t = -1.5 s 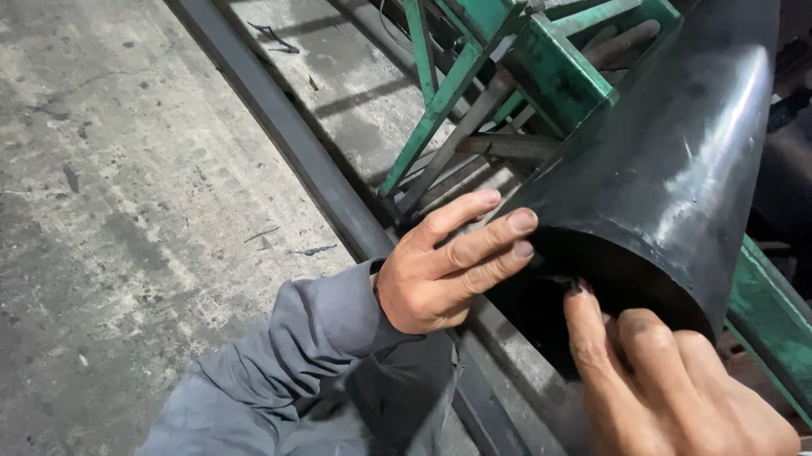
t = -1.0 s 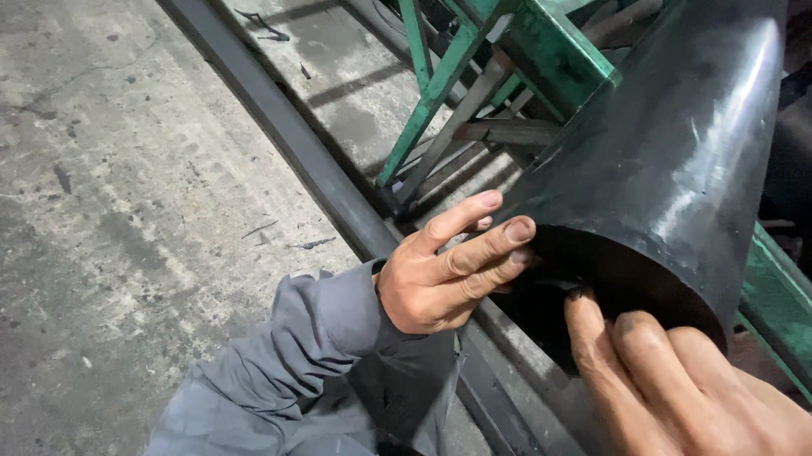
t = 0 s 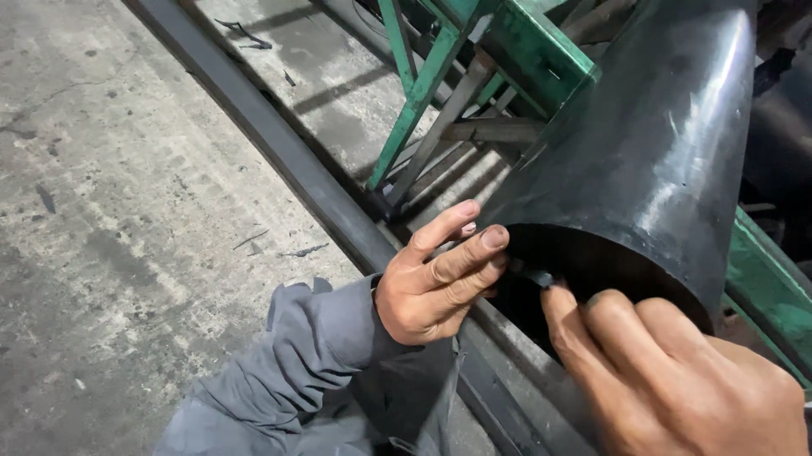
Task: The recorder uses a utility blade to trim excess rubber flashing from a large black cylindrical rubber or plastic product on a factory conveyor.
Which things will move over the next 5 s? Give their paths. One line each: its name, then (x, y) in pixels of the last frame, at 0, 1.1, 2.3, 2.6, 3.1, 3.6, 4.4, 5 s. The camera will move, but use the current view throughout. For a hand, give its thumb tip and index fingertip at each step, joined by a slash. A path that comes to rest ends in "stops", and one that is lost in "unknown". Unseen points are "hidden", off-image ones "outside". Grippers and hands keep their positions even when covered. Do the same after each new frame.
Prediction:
flat metal utility blade: (535, 275) (515, 275) (540, 295) (760, 382) (659, 373) (680, 380) (666, 384) (642, 378)
ring-shaped black rubber trimming: hidden hidden (512, 270) (512, 270) (531, 271) (514, 286) (530, 299) (518, 314)
left hand: (483, 273)/(504, 260) (505, 318)/(490, 281) (534, 376)/(492, 306) (634, 378)/(640, 337) (697, 378)/(722, 378) (681, 385)/(698, 382) (698, 399)/(737, 401) (679, 396)/(715, 393)
right hand: (614, 346)/(574, 283) (576, 351)/(559, 293) (657, 421)/(637, 343) outside/(762, 444) (669, 410)/(710, 420) (684, 419)/(733, 417) (672, 428)/(706, 426) (647, 424)/(679, 418)

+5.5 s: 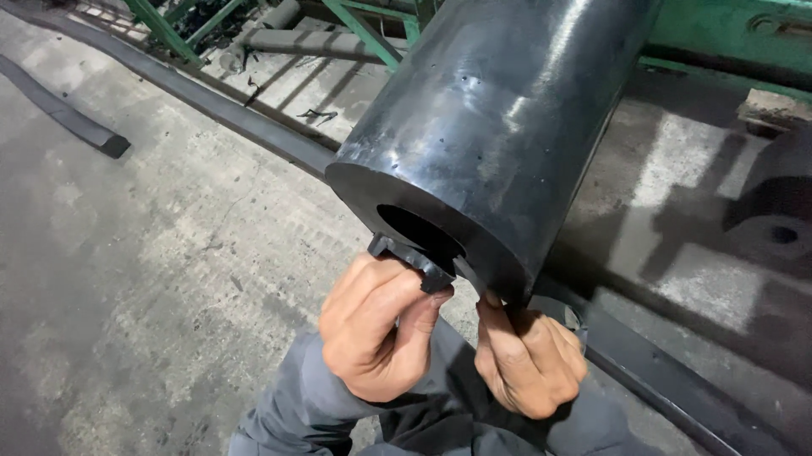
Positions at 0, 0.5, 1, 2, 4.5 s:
flat metal utility blade: (469, 275) (478, 273) (454, 270) (509, 299) (479, 304)
ring-shaped black rubber trimming: (412, 260) (414, 266) (408, 272) (354, 259) (178, 161)
left hand: (437, 287)/(429, 276) (438, 292)/(428, 282) (429, 302)/(418, 292) (390, 287)/(390, 243) (414, 294)/(384, 255)
right hand: (492, 303)/(494, 299) (484, 307)/(494, 305) (472, 305)/(477, 305) (500, 335)/(521, 322) (476, 323)/(488, 319)

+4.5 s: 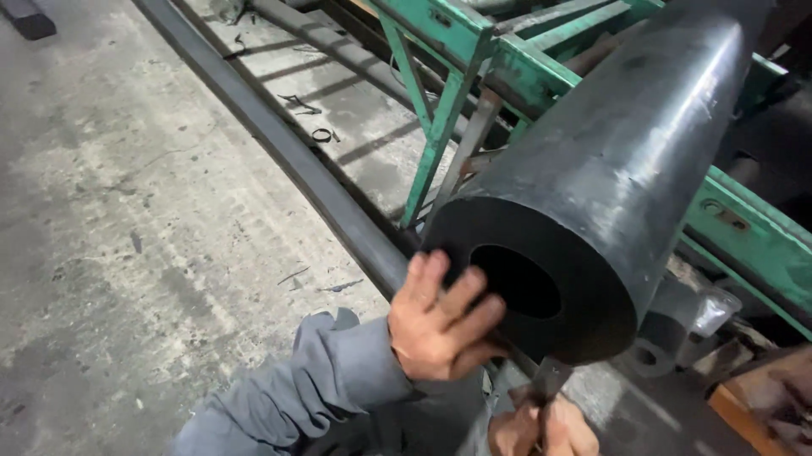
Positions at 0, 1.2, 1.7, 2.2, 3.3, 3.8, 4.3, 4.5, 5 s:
flat metal utility blade: (546, 383) (548, 347) (550, 349) (531, 339) (463, 334) (479, 325) (504, 311) (510, 259) (501, 259)
left hand: (497, 351)/(496, 305) (514, 394)/(536, 344) (524, 409)/(541, 355) (506, 402)/(522, 339) (471, 311)/(434, 226) (434, 230)/(432, 211) (412, 211)/(429, 190) (452, 201)/(476, 167) (509, 227)/(512, 219)
right hand: (536, 401)/(554, 402) (510, 370)/(543, 360) (510, 384)/(548, 369) (496, 371)/(526, 354) (462, 398)/(475, 391) unknown

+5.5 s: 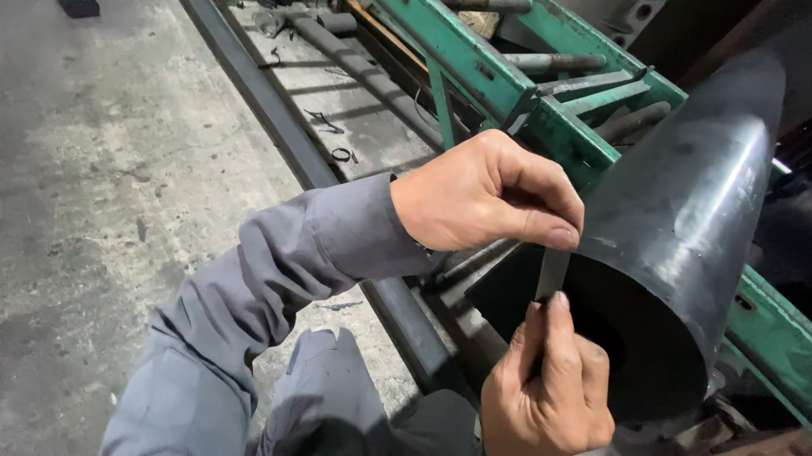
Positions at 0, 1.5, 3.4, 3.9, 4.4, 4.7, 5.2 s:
left hand: (569, 243)/(575, 237) (551, 219)/(564, 215) (476, 241)/(485, 214) (463, 211)/(477, 188) (485, 398)/(483, 357) (532, 439)/(537, 419) (548, 428)/(575, 413)
right hand: (537, 310)/(557, 302) (558, 313)/(571, 299) unknown

